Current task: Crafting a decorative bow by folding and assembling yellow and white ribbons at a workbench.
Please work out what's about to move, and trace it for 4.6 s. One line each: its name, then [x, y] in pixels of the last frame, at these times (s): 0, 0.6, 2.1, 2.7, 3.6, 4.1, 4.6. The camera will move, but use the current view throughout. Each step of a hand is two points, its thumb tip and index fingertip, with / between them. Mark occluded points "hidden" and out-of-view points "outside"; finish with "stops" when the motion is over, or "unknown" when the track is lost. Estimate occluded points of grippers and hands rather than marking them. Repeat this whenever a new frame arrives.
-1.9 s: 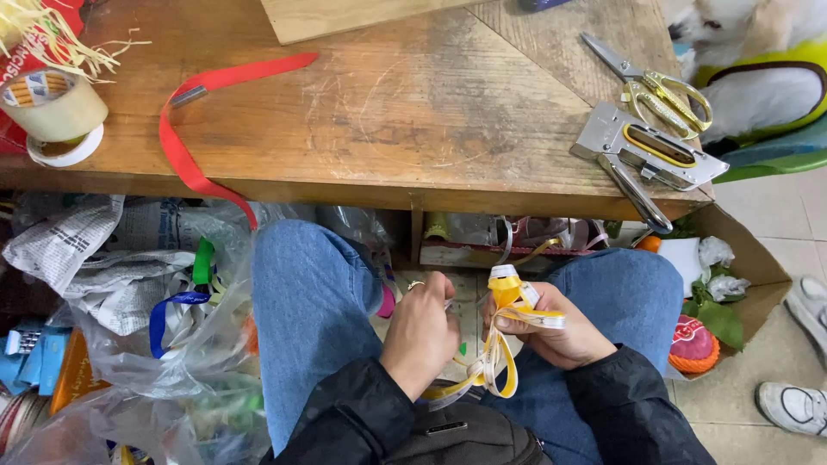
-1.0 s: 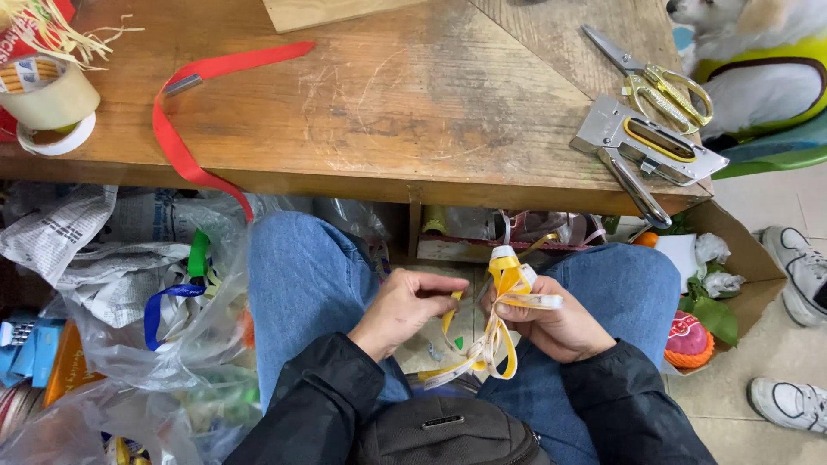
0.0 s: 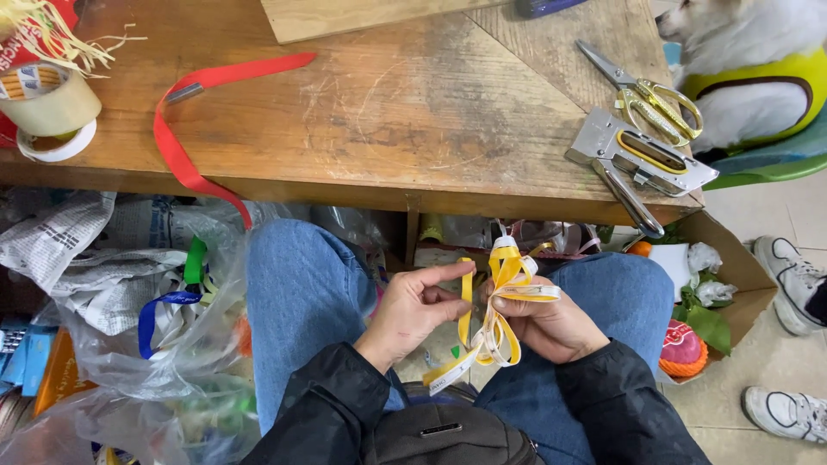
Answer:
yellow and white ribbon bow: [496, 304] [498, 299] [478, 294] [460, 288] [463, 296] stops
left hand: [470, 308]/[470, 261] [484, 313]/[479, 262] [453, 288]/[445, 272] [469, 301]/[464, 284] [465, 309]/[467, 301] [466, 314]/[467, 312] [472, 313]/[471, 318]
right hand: [495, 298]/[487, 283] [487, 297]/[481, 274] [477, 303]/[486, 286] [468, 300]/[481, 277] [468, 305]/[495, 267] [468, 310]/[487, 271] [471, 311]/[488, 278]

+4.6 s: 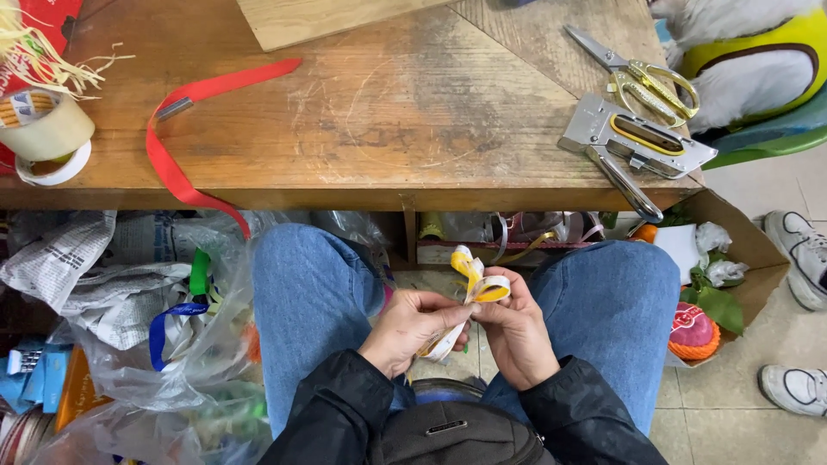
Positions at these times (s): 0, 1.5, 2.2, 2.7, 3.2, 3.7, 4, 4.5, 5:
yellow and white ribbon bow: [468, 297] [322, 257] [301, 246] [305, 259] [314, 263] [309, 265] [286, 265] [288, 274] [308, 282]
gold-handled scissors: [637, 79] [617, 69] [497, 285] [463, 287] [445, 285] [436, 287] [443, 308] [465, 285] [436, 285]
left hand: [473, 310]/[473, 314] [326, 262]/[340, 259] [304, 253]/[318, 248] [307, 267]/[321, 259] [316, 278]/[328, 274] [309, 286]/[324, 284] [285, 285]/[308, 289] [290, 298]/[307, 305] [308, 312]/[329, 317]
right hand: [473, 308]/[488, 273] [626, 102]/[646, 90] [504, 352]/[522, 278] [471, 332]/[480, 267] [449, 337]/[460, 260] [435, 333]/[456, 274] [443, 346]/[455, 299] [469, 321]/[479, 265] [436, 323]/[455, 267]

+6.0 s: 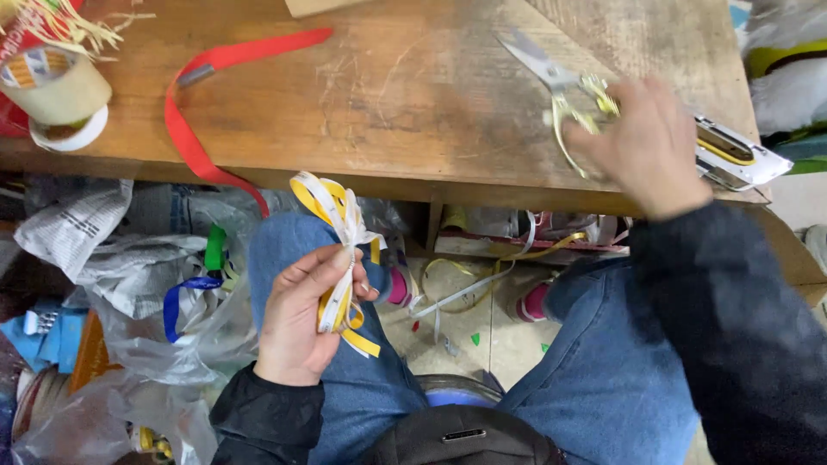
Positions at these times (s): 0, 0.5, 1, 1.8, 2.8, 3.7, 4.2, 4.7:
yellow and white ribbon bow: [341, 252] [310, 248] [286, 245] [284, 200] [237, 177] [367, 261] [391, 277] [402, 288]
gold-handled scissors: [571, 96] [527, 81] [527, 81] [510, 81] [468, 280] [541, 140] stops
thin white ribbon strip: [459, 293] [459, 293] [444, 280] [418, 255] [363, 226] [420, 255] [417, 294] [441, 292]
right hand: [561, 128]/[602, 99] [437, 283]/[429, 286] [405, 275]/[404, 271] [521, 113]/[546, 96] [488, 299]/[500, 272] [420, 278]/[418, 262] [426, 292]/[413, 300] [442, 308]/[435, 306]

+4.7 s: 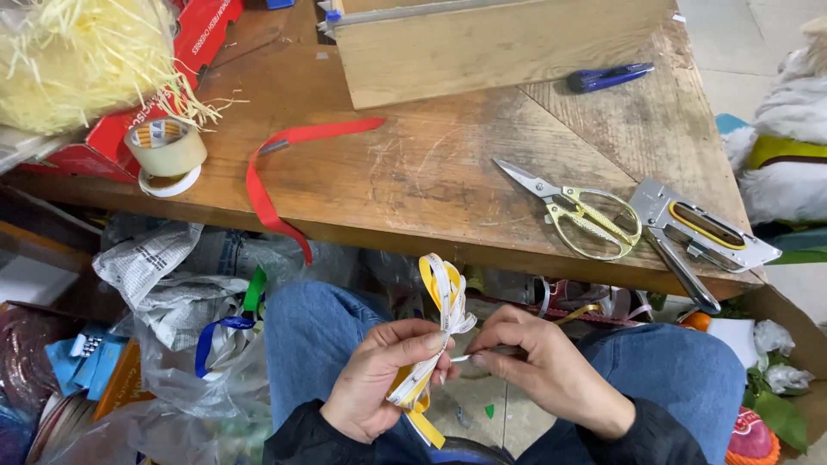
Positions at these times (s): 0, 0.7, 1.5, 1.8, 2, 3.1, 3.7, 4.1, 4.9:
yellow and white ribbon bow: [437, 333] [463, 325] [473, 333] [474, 340] [476, 338] [469, 367] [487, 384] [455, 346] [456, 350]
thin white ribbon strip: [461, 358] [429, 339] [445, 352] [439, 354] [435, 353] [427, 346] [549, 369] [480, 349] [496, 359]
left hand: [439, 339]/[445, 334] [462, 343]/[468, 342] [467, 354]/[468, 367] [459, 361]/[460, 375] [458, 363]/[455, 377] [464, 385]/[473, 382] [470, 406]/[481, 405] [452, 344]/[462, 340] [460, 351]/[473, 347]
right hand: [475, 358]/[468, 355] [475, 344]/[475, 349] [476, 355]/[481, 361] [468, 367]/[473, 364] [467, 368]/[470, 364] [476, 367]/[456, 337] [487, 373]/[483, 368] [494, 358]/[477, 335] [482, 359]/[473, 343]

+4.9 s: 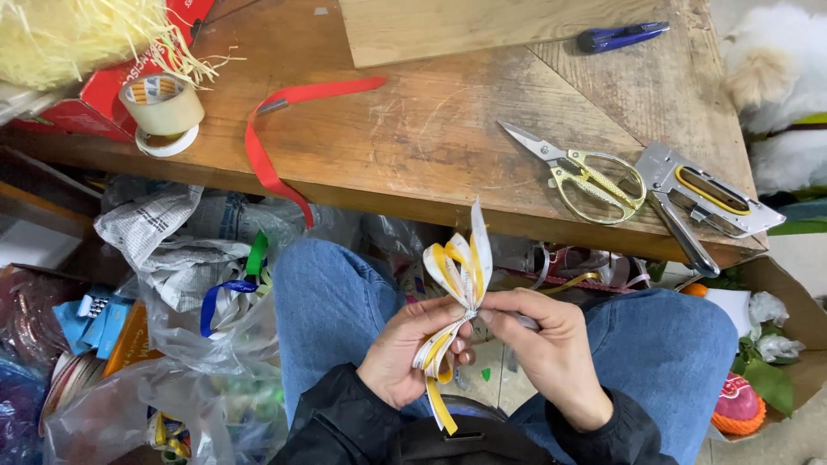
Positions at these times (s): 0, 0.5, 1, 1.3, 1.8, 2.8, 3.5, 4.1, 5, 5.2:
yellow and white ribbon bow: [459, 307] [452, 305] [456, 313] [464, 328] [453, 349] [431, 342] [441, 373] [446, 368] [430, 365] [421, 364]
thin white ribbon strip: [498, 316] [500, 311] [513, 324] [519, 339] [533, 347] [508, 326] [507, 333] [501, 313] [496, 328] [512, 343]
left hand: [462, 309]/[475, 305] [460, 309]/[472, 301] [473, 321]/[470, 296] [485, 335]/[486, 309] [482, 353]/[487, 336] [457, 342]/[452, 323] [476, 375]/[478, 356] [480, 367]/[489, 347] [464, 368]/[478, 349] [451, 373]/[474, 356]
right hand: [484, 316]/[475, 300] [486, 305]/[472, 297] [488, 317]/[475, 310] [491, 330]/[477, 323] [498, 343]/[493, 346] [542, 330]/[533, 315] [540, 321]/[546, 308] [507, 308]/[498, 263] [510, 316]/[502, 304] [539, 332]/[521, 292]

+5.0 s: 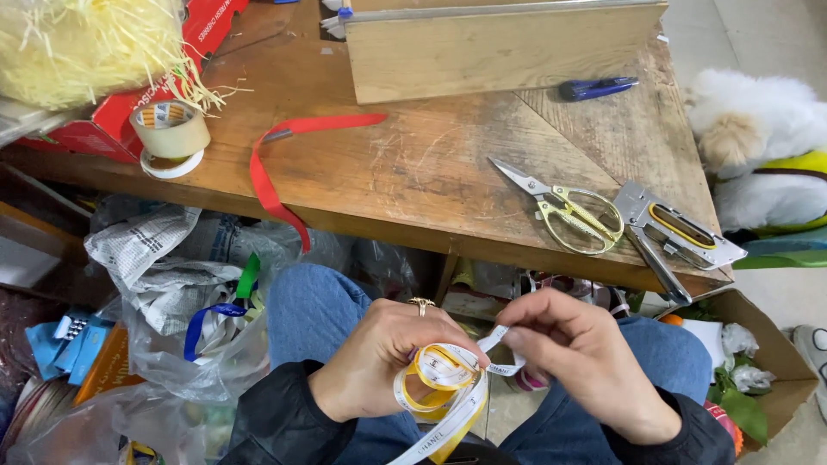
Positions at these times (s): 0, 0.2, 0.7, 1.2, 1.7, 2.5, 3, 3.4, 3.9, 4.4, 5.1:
yellow and white ribbon bow: [441, 381] [435, 379] [462, 383] [492, 389] [527, 395] [563, 393] [486, 395] [495, 439] [497, 404] [484, 377] [483, 245]
thin white ribbon strip: [499, 349] [516, 361] hidden hidden hidden [613, 390] [444, 288] [473, 336] [515, 326] hidden hidden
left hand: [474, 383]/[485, 367] [466, 386]/[483, 372] [495, 443]/[471, 464] [513, 459]/outside [583, 448]/[590, 416] unknown
right hand: [509, 338]/[502, 327] [540, 352]/[521, 315] unknown

